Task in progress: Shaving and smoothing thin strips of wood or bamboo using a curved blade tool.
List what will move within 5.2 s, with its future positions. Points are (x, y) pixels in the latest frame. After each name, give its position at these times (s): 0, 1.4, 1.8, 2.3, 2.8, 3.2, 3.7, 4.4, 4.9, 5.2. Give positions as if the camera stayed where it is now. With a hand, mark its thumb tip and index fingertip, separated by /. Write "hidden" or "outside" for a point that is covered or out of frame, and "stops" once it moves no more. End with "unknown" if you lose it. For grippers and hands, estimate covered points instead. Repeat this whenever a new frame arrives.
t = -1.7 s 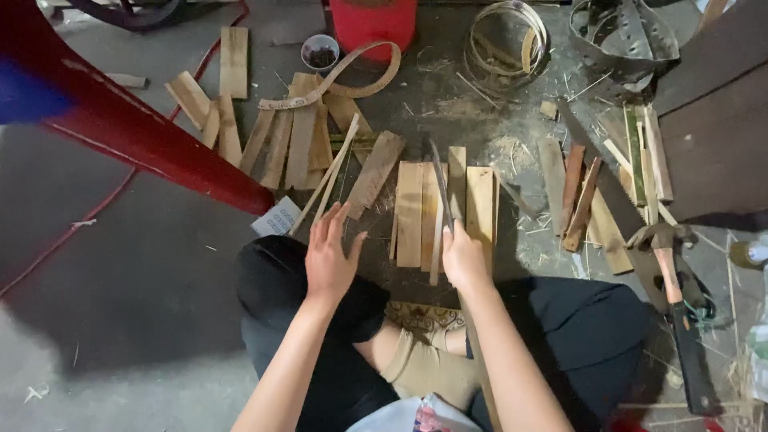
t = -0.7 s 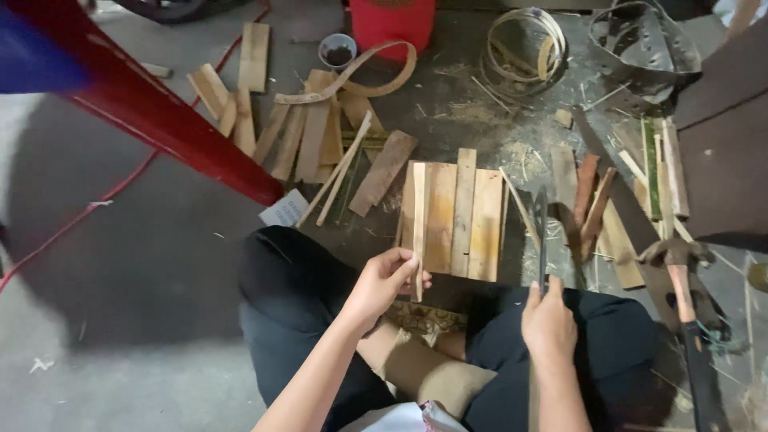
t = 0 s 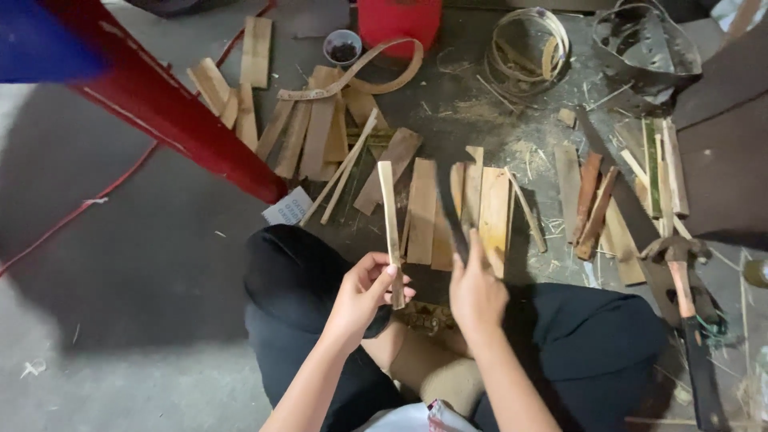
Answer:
short flat bamboo strip: (391, 234) (433, 245) (468, 263) (459, 280) (474, 267) (475, 271) (410, 249) (539, 236) (593, 275) (566, 277)
thin tapered bamboo strip: (527, 210) (527, 210) (527, 210) (527, 210) (527, 210) (527, 210) (611, 229) (563, 230) (554, 231) (550, 227)
left hand: (393, 266)/(402, 264) (435, 284)/(428, 283) (446, 308)/(435, 303) (441, 333)/(432, 329) (436, 306)/(426, 309) (439, 312)/(432, 311) (395, 293)/(397, 292) (534, 280)/(522, 279) (357, 232)/(349, 193) (328, 199)/(325, 184)
right hand: (453, 259)/(470, 234) (484, 262)/(475, 247) (504, 221)/(467, 226) (478, 240)/(460, 269) (502, 238)/(481, 260) (503, 243)/(480, 262) (612, 248)/(626, 243) (540, 248)/(520, 248) (556, 273)/(562, 263) (550, 269)/(551, 262)

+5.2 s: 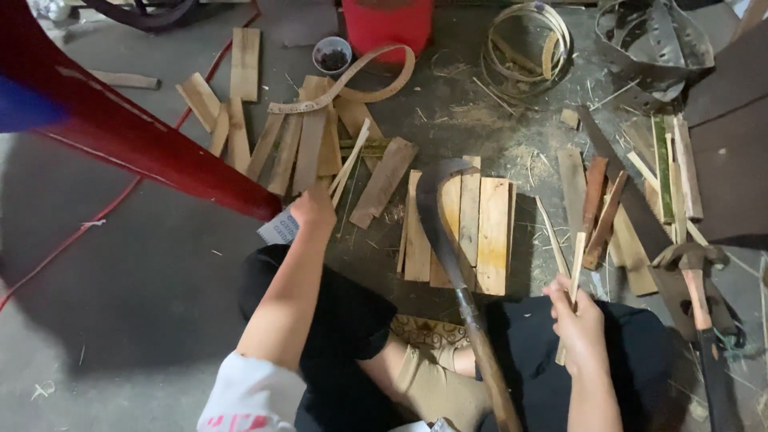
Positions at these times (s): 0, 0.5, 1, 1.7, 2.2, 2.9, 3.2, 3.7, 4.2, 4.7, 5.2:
curved billhook with wooden handle: (464, 298) (464, 298) (489, 351) (519, 338) (526, 314) (496, 302) (491, 300) (562, 324) (566, 373) (493, 397) outside
short flat bamboo strip: (571, 296) (545, 249) (541, 266) stops
long thin bamboo stick: (346, 172) (339, 191) (365, 277) (406, 160) (430, 167) (433, 173) (435, 176) (405, 203) (430, 311) (399, 337) (395, 321)
left hand: (325, 213)/(322, 197) (331, 224)/(347, 225) (365, 311)/(380, 296) (418, 199)/(417, 198) (425, 184)/(423, 188) (422, 190)/(422, 193) (422, 193)/(427, 194) (420, 226)/(417, 219) (435, 322)/(445, 306) (392, 354)/(415, 339) (363, 384)/(376, 366)
right hand: (554, 285)/(556, 276) (506, 262)/(527, 247) (468, 318)/(463, 275) (506, 340)/(494, 300) (515, 313)/(517, 299) (484, 304)/(484, 300) (480, 304)/(480, 293) (544, 299)/(566, 273) (571, 390)/(524, 332) (535, 339)/(435, 307) outside/(418, 362)

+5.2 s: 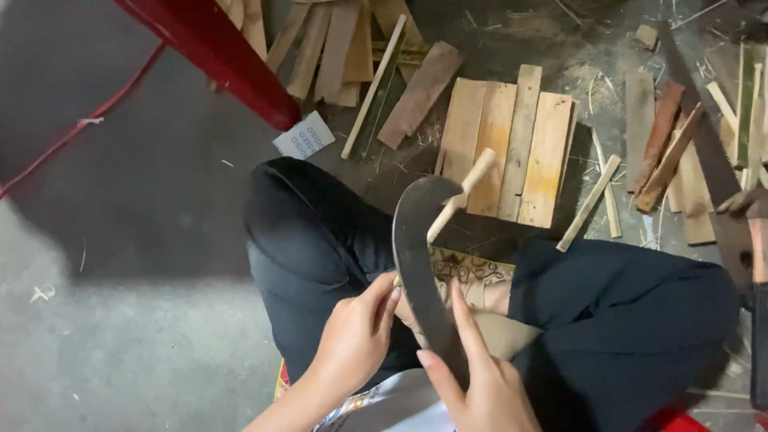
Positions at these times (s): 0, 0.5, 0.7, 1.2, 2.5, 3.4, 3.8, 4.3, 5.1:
curved billhook with wooden handle: (444, 342) (402, 356) (409, 354) (687, 279) (683, 322) (434, 316) (436, 316) (439, 316) (421, 341)
long thin bamboo stick: (434, 232) (432, 272) (448, 268) (422, 249) (415, 275) (451, 265) (460, 247) (454, 264) (467, 258)
left hand: (395, 295)/(409, 279) (358, 337)/(364, 336) (359, 334)/(368, 330) (359, 309)/(354, 318) (352, 327)/(357, 336) (370, 310)/(377, 323) (406, 298)/(413, 314) (383, 319)/(380, 334) (388, 309)/(391, 323)
right hand: (427, 351)/(455, 279) (389, 380)/(414, 312) (399, 376)/(424, 310) (670, 290)/(682, 274) (698, 248)/(683, 280) (421, 328)/(442, 326) (571, 304)/(586, 314) (431, 333)/(450, 335) (409, 359)/(434, 357)

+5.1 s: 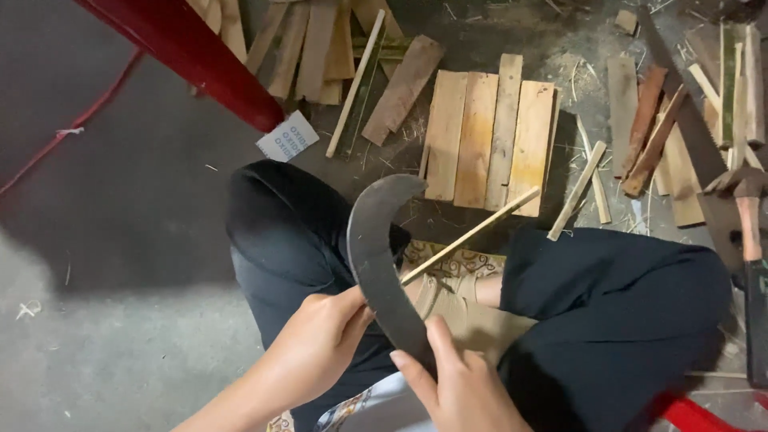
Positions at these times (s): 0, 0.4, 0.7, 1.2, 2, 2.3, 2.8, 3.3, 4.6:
curved billhook with wooden handle: (410, 336) (680, 318) (432, 318) (649, 293) (502, 285) (502, 285) (502, 285) (502, 285) (492, 270)
short flat bamboo strip: (577, 191) (577, 191) (577, 191) (577, 191) (577, 191) (578, 190) (717, 172) (714, 165) (714, 165)
thin tapered bamboo strip: (594, 170) (594, 170) (594, 170) (594, 170) (594, 170) (584, 161) (719, 157) (716, 133) (716, 133)
long thin bamboo stick: (451, 248) (401, 244) (444, 205) (400, 232) (450, 199) (440, 199) (433, 189) (466, 184) (425, 186)
left hand: (373, 305)/(377, 319) (342, 299)/(350, 327) (386, 269)/(392, 289) (346, 287)/(358, 313) (411, 261)/(421, 268) (404, 262)/(412, 270) (400, 250)/(410, 260) (367, 246)/(355, 215) (395, 259)/(417, 273)
right hand: (398, 354)/(424, 352) (684, 257)/(661, 288) (422, 339)/(442, 312) (652, 223)/(639, 238) (521, 206)/(523, 223) (564, 185)/(614, 170) (740, 140)/(732, 142) (461, 228)/(448, 229) (469, 243)/(481, 238)

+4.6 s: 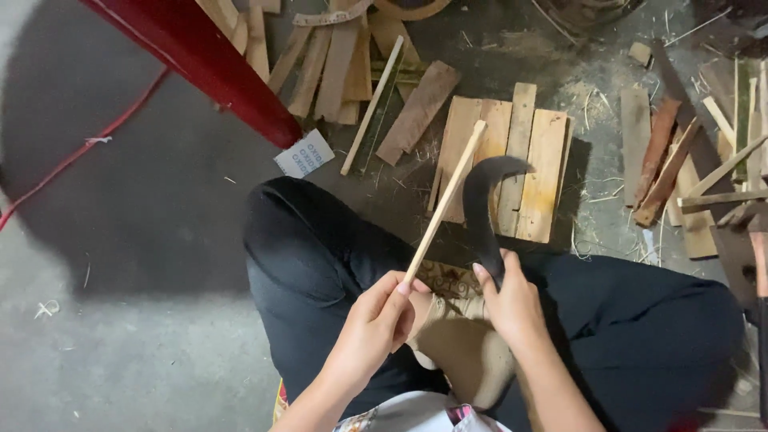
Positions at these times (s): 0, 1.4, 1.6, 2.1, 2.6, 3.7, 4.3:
curved billhook with wooden handle: (502, 294) (477, 302) (519, 257) (492, 305) (491, 303) (650, 250) (454, 322)
long thin bamboo stick: (439, 211) (470, 182) (453, 200) (474, 196) (477, 202) (463, 221) (474, 197)
left hand: (407, 281)/(428, 296) (399, 251)/(415, 278) (388, 268)/(396, 288) (407, 259)/(419, 256) (391, 296)/(399, 267) (384, 288)/(397, 309) (391, 277)/(374, 304)
right hand: (479, 267)/(491, 261) (472, 322)/(489, 295) (517, 264)/(531, 267) (489, 319)/(496, 304) (491, 306)/(516, 296) (614, 192)/(614, 203) (445, 340)/(466, 303)

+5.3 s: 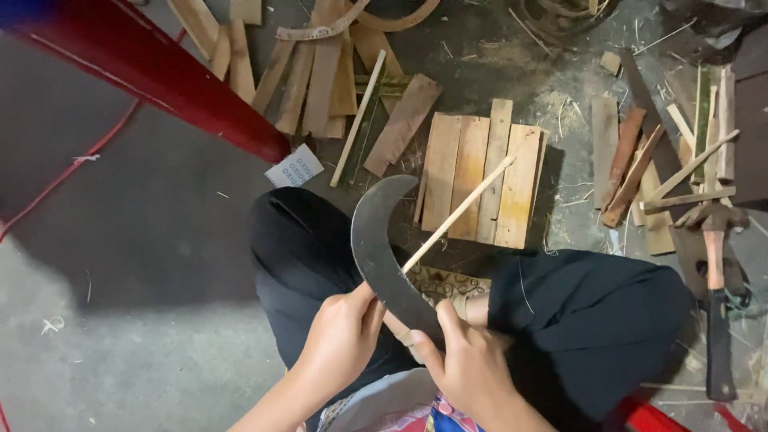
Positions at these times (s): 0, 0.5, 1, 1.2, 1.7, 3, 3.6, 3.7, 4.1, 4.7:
curved billhook with wooden handle: (430, 326) (618, 269) (443, 320) (593, 270) (491, 283) (500, 302) stops
long thin bamboo stick: (444, 228) (414, 239) (453, 231) (432, 255) (438, 185) (459, 230) (466, 220) (467, 216) (462, 217) (509, 237)
left hand: (382, 297)/(395, 296) (365, 303)/(384, 312) (394, 295)/(400, 314) (376, 312)/(391, 330) (397, 259)/(422, 268) (424, 290)/(440, 292) (432, 279)/(447, 285) (433, 278)/(448, 283) (424, 279)/(436, 280) (411, 269)/(416, 251)
right hand: (419, 335)/(438, 316) (631, 237)/(617, 251) (432, 327)/(453, 303) (594, 216)/(585, 232) (470, 249)/(492, 262) (560, 229)/(580, 234) (518, 270)/(518, 279) (519, 265)/(517, 275) unknown

